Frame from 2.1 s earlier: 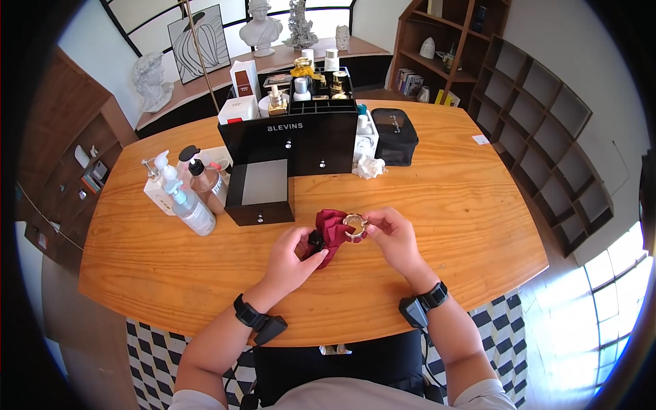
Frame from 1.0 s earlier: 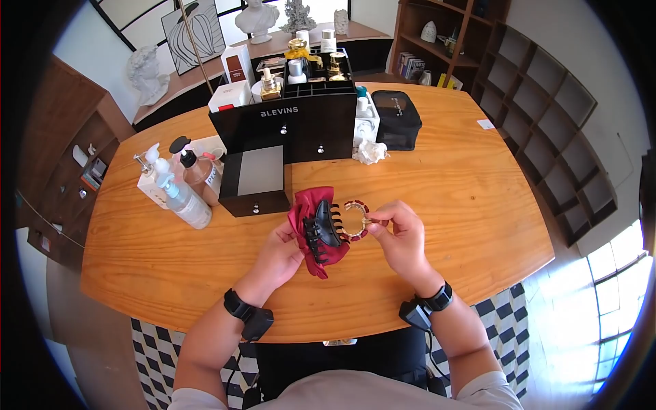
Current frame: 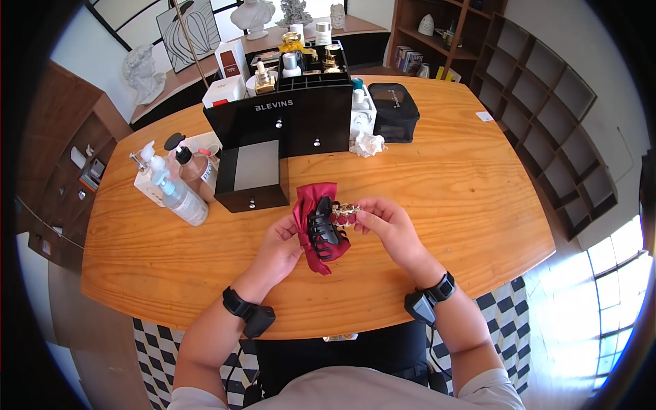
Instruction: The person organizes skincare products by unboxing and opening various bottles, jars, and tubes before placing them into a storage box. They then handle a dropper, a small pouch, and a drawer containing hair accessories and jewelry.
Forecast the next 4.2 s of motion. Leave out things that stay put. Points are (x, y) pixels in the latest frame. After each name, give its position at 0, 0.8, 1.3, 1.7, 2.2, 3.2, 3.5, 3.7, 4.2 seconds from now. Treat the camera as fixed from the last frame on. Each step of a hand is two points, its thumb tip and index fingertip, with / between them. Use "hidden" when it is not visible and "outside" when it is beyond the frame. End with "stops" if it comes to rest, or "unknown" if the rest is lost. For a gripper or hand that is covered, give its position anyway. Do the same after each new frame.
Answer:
red bow hair claw clip: (320, 225) (324, 225) (304, 213) (307, 219) (321, 228) stops
small gold and red ring-shaped hair clip: (345, 215) (350, 213) (374, 193) (356, 200) (336, 229) (332, 227) (333, 226) (334, 225) (337, 221)
left hand: (307, 230)/(314, 216) (311, 230)/(315, 222) (293, 219)/(297, 209) (295, 226)/(301, 208) (304, 227)/(309, 221) (302, 223)/(312, 217) (303, 225)/(312, 216) (304, 226)/(313, 217) (302, 224)/(318, 221)
right hand: (359, 213)/(354, 207) (364, 214)/(365, 203) (390, 192)/(388, 189) (370, 203)/(367, 193) (351, 233)/(349, 221) (345, 236)/(344, 220) (347, 236)/(344, 218) (348, 234)/(346, 216) (345, 236)/(348, 211)

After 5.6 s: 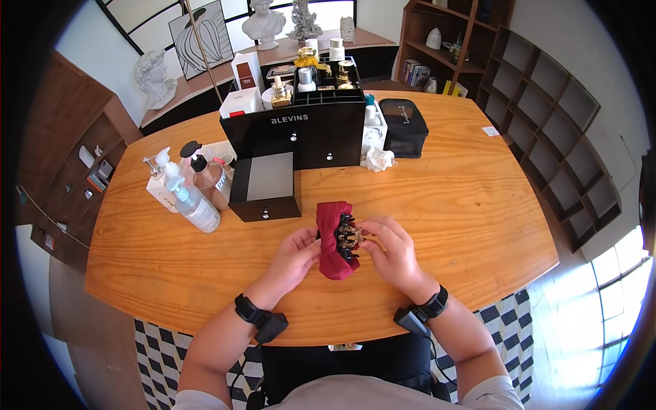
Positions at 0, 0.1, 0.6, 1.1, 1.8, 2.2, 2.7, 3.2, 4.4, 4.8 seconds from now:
red bow hair claw clip: (335, 239) (335, 240) (335, 239) (334, 238) (336, 237) (337, 237) (309, 232) (334, 238) (275, 171) (274, 162)
small gold and red ring-shaped hair clip: (351, 237) (350, 238) (350, 236) (350, 236) (351, 234) (350, 237) (304, 222) (349, 236) (377, 209) (371, 211)
left hand: (319, 238)/(328, 231) (320, 239)/(328, 231) (320, 238)/(328, 230) (318, 237)/(327, 229) (321, 240)/(329, 230) (321, 241)/(329, 230) (301, 232)/(319, 224) (317, 237)/(328, 229) (270, 159)/(261, 170) (258, 185)/(256, 186)
right hand: (363, 242)/(361, 225) (362, 242)/(360, 224) (364, 242)/(362, 224) (362, 242)/(361, 225) (365, 240)/(364, 223) (361, 244)/(363, 223) (362, 238)/(365, 212) (358, 246)/(359, 225) (389, 216)/(395, 204) (384, 217)/(387, 205)

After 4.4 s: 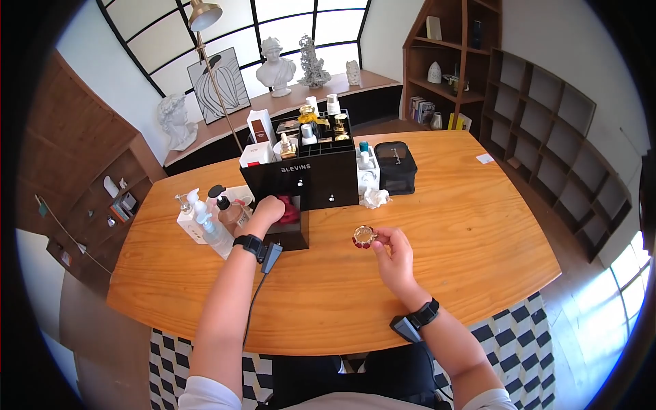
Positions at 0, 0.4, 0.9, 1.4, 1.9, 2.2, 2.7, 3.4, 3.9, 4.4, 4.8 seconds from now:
small gold and red ring-shaped hair clip: (364, 237) (360, 239) (319, 245) hidden hidden hidden hidden hidden hidden hidden hidden
black organizer drawer: (288, 227) (288, 227) (288, 227) (288, 227) (288, 227) (281, 210) (269, 199) (279, 199) stops
brown bottle with black pump: (233, 215) (233, 215) (233, 215) (233, 215) (233, 215) (233, 215) (233, 215) (234, 220) (203, 159) (234, 181) (237, 182)
left hand: (282, 201)/(276, 210) (271, 220)/(269, 221) (269, 251)/(271, 251) (273, 253)/(273, 251) (275, 250)/(273, 241) (290, 234)/(276, 216) (288, 221)/(275, 207) (219, 201)/(222, 189) (181, 151)/(184, 132) (225, 169)/(226, 156) (234, 161)/(232, 150)
right hand: (374, 243)/(378, 232) (371, 244)/(372, 233) (330, 247)/(330, 236) (259, 224)/(268, 220) (342, 257)/(341, 253) (379, 238)/(374, 239) (375, 250)/(372, 248) stops

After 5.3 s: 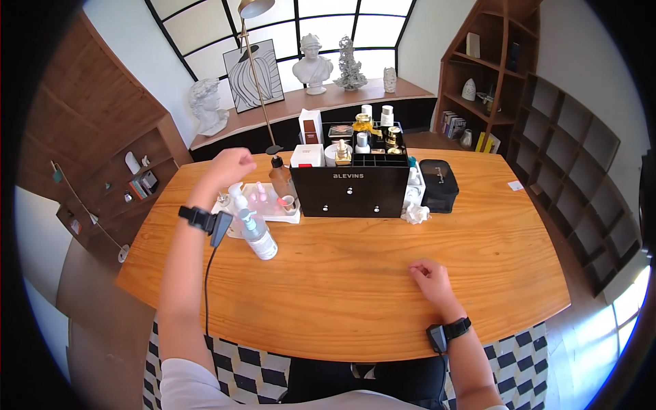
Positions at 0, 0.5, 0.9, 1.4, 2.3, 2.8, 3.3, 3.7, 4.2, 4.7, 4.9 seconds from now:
pink bottle with white pump: (240, 202) (243, 206) (232, 159) (260, 186) (264, 178) stops
clear bottle with light blue pump: (258, 237) (258, 237) (258, 237) (258, 237) (258, 237) (258, 237) (289, 232) (368, 242) (375, 252) stops
left hand: (253, 170)/(251, 162) (235, 197)/(235, 186) (209, 142)/(209, 125) (244, 156)/(244, 147) (248, 178)/(246, 174) (266, 251)/(256, 233) (299, 250)/(281, 232) (372, 260)/(357, 248) (360, 261)/(366, 261) stops
right hand: (413, 270)/(413, 268) (415, 270)/(415, 269) (414, 269)/(415, 268) (416, 270)/(416, 268) (416, 269)/(416, 268) (418, 270)/(418, 269) (415, 273)/(415, 271) (376, 269)/(377, 250) (381, 270)/(384, 250) stops

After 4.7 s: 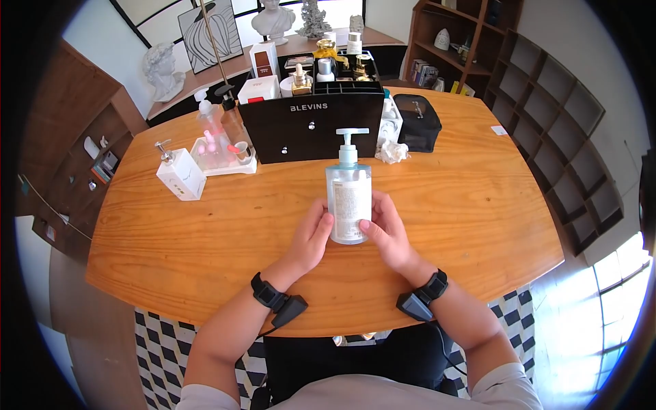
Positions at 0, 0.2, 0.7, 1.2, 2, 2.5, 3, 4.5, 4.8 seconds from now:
left hand: (330, 213)/(340, 210) (331, 212)/(340, 210) (330, 213)/(340, 211) (332, 213)/(340, 211) (331, 216)/(339, 206) (338, 232)/(341, 206) (331, 229)/(340, 203) stops

